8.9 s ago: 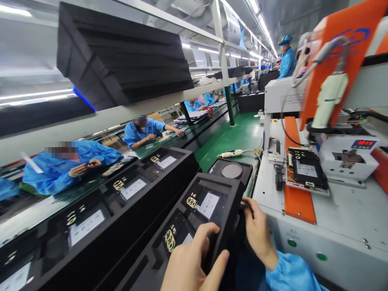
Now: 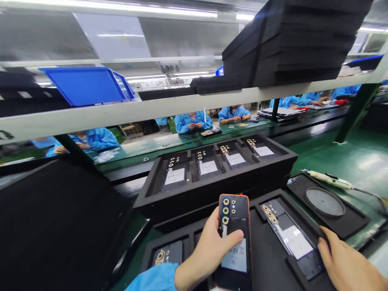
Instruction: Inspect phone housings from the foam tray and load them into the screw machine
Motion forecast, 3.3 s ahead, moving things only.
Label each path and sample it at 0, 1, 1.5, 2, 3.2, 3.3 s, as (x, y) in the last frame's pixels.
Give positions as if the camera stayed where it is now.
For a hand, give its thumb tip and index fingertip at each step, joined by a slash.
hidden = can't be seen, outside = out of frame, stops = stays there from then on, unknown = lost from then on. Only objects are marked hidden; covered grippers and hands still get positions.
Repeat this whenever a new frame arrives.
orange-edged phone housing: (234, 241) (234, 233) (237, 237) (236, 239) (237, 233) (238, 232)
left hand: (245, 233)/(234, 209) (231, 221)/(230, 208) (232, 219)/(230, 210) (233, 218)/(231, 211) (232, 241)/(229, 210) (232, 240)/(230, 209)
right hand: (320, 239)/(318, 231) (301, 226)/(311, 217) (302, 225)/(310, 216) (302, 224)/(310, 216) (304, 228)/(313, 218) (304, 228)/(313, 218)

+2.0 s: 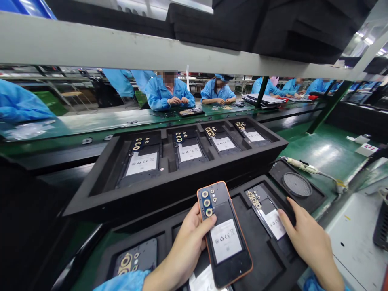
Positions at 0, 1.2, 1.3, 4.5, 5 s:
orange-edged phone housing: (223, 234) (224, 226) (225, 226) hidden hidden
round perforated screw dish: (297, 184) (297, 184) (297, 184) (292, 180) (314, 172)
left hand: (221, 212)/(216, 202) (220, 237)/(214, 201) (219, 237)/(215, 199) unknown
right hand: (282, 208)/(287, 199) (282, 210)/(287, 200) (282, 210)/(287, 200) (288, 191)/(293, 170) (294, 184)/(326, 150)

